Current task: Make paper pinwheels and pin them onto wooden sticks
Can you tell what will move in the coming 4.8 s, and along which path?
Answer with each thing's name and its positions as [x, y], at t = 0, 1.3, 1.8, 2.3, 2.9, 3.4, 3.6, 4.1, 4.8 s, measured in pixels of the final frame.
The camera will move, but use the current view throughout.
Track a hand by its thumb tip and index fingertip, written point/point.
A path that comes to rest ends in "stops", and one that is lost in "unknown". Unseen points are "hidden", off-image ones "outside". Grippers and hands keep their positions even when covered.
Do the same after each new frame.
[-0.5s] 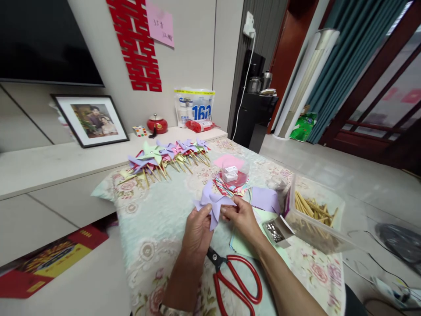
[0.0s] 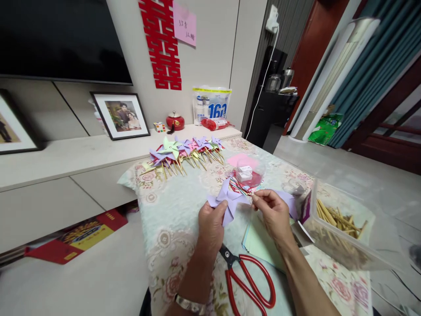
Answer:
purple paper pinwheel: [229, 199] [231, 204] [232, 204] [233, 205] [234, 204] [233, 205] stops
left hand: [229, 199]/[226, 193] [236, 205]/[234, 201] [237, 205]/[234, 202] [238, 207]/[235, 204] stops
right hand: [251, 198]/[254, 196] [240, 205]/[239, 210] [241, 204]/[240, 211] [242, 205]/[241, 212] [241, 206]/[243, 213] [241, 207]/[243, 214] [240, 207]/[243, 212] stops

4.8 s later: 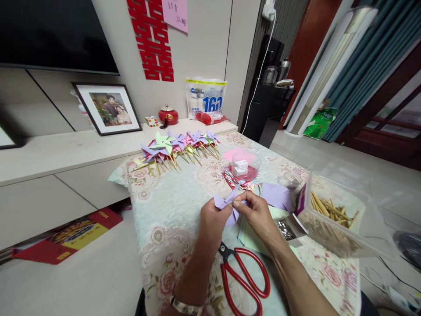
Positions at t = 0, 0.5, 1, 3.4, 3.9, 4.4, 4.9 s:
purple paper pinwheel: [229, 203] [229, 204] [229, 203] hidden hidden [261, 187] [272, 196]
wooden stick: hidden hidden hidden hidden hidden [274, 213] [233, 207]
left hand: [236, 203]/[233, 197] [236, 204]/[235, 200] [236, 203]/[232, 196] [345, 220]/[341, 225] [362, 206]/[372, 213] [291, 190]/[265, 177] [239, 197]/[232, 189]
right hand: [234, 202]/[235, 205] [235, 201]/[236, 202] [236, 198]/[238, 182] unknown

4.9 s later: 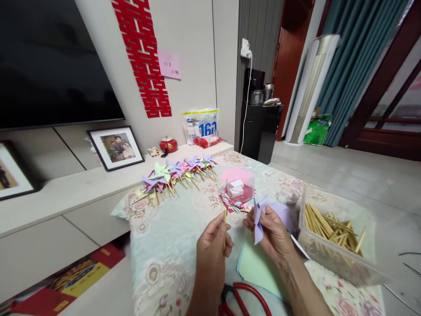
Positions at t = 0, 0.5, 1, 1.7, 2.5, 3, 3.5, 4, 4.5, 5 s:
purple paper pinwheel: [259, 219] [251, 235] [240, 241] [241, 242] [242, 241] [242, 241] [242, 241] [243, 239] [247, 243] [237, 233]
wooden stick: [224, 235] [226, 229] [228, 228] [235, 229] [236, 229] [236, 228] [236, 228] [217, 241] [212, 243] [219, 252]
left hand: [228, 224]/[224, 214] [227, 228]/[227, 218] [230, 231]/[229, 219] [234, 242]/[239, 227] [232, 241]/[239, 227] [232, 242]/[239, 226] [230, 243]/[239, 226] [227, 252]/[239, 229] [226, 252]/[239, 232] [227, 242]/[238, 234]
right hand: [258, 216]/[255, 211] [252, 233]/[251, 232] [238, 237]/[236, 239] [249, 230]/[239, 233] [248, 229]/[239, 232] [248, 229]/[240, 234] [246, 228]/[239, 232] [249, 231]/[245, 229] [251, 232]/[243, 233] [242, 226]/[239, 228]

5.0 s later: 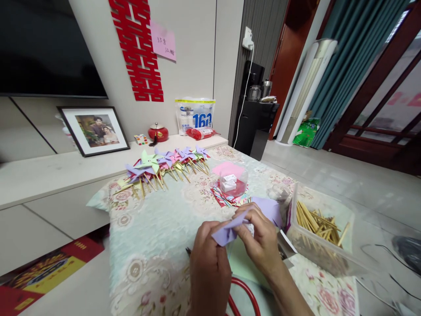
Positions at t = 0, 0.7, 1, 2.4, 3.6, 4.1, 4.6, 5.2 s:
purple paper pinwheel: [232, 228] [225, 223] [226, 224] [210, 217] [193, 211] [201, 199] [198, 204] [209, 219]
wooden stick: [212, 248] [221, 259] [222, 259] [222, 254] [211, 242] [213, 225] [211, 229] [224, 228]
silver thumbtack: hidden [227, 220] [227, 221] [210, 215] [193, 211] [201, 199] [198, 203] [210, 219]
left hand: [220, 238]/[232, 230] [231, 235]/[226, 234] [232, 236]/[228, 234] [222, 227]/[216, 222] [205, 220]/[200, 217] [199, 218]/[178, 209] [199, 217]/[196, 218] [196, 217]/[195, 216]
right hand: [237, 222]/[234, 224] [242, 214]/[235, 204] [240, 214]/[230, 208] [226, 222]/[219, 214] [215, 233]/[214, 241] [216, 244]/[222, 251] [217, 248]/[222, 254] [225, 231]/[227, 243]

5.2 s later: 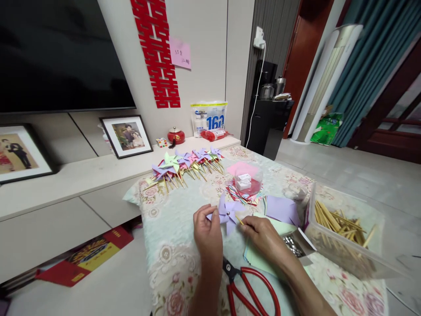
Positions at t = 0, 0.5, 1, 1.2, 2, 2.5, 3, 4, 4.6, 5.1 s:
purple paper pinwheel: [227, 213] [230, 229] [234, 218] [239, 214] [251, 228] [248, 231] [270, 207] [273, 211] [249, 240] [256, 233]
wooden stick: [240, 222] [223, 212] [238, 240] [240, 243] hidden hidden [234, 236] [204, 252] [240, 216] [246, 223]
silver thumbtack: [228, 213] [229, 227] [233, 218] hidden hidden hidden hidden hidden hidden hidden
left hand: [215, 211]/[214, 210] [227, 218]/[214, 211] [232, 216]/[220, 203] [239, 218]/[226, 201] [241, 226]/[246, 225] [238, 228]/[244, 227] [221, 226]/[232, 221] [226, 223]/[233, 224] [242, 220]/[241, 213] [246, 228]/[247, 217]
right hand: [242, 225]/[244, 236] [244, 231]/[238, 233] [241, 215]/[243, 222] [240, 220]/[242, 215] [257, 226]/[251, 227] [256, 225]/[249, 226] [269, 207]/[271, 202] [269, 210]/[269, 205] [253, 233]/[252, 236] [259, 224]/[255, 229]

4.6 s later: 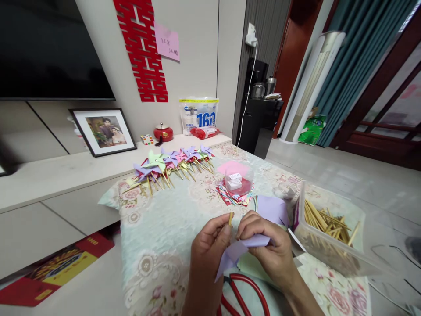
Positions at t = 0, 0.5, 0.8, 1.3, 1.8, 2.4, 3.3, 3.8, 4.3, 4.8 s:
purple paper pinwheel: [239, 249] [247, 241] [252, 240] [253, 240] [254, 239] [254, 239] [255, 242] [248, 240] [250, 239] [252, 239]
wooden stick: [230, 221] [237, 228] [240, 229] [243, 230] [243, 229] [243, 230] [243, 232] [234, 225] [239, 228] [242, 228]
left hand: [232, 226]/[231, 217] [237, 234]/[238, 221] [239, 236]/[243, 225] [241, 235]/[246, 224] [240, 235]/[246, 224] [240, 235]/[247, 224] [237, 240]/[244, 232] [234, 232]/[238, 224] [236, 235]/[243, 227] [234, 237]/[242, 232]
right hand: [243, 242]/[242, 245] [250, 230]/[246, 237] [251, 230]/[247, 235] [253, 230]/[249, 234] [255, 229]/[251, 236] [255, 232]/[250, 236] [252, 234]/[249, 238] [251, 232]/[245, 239] [251, 229]/[244, 235] [252, 228]/[247, 236]

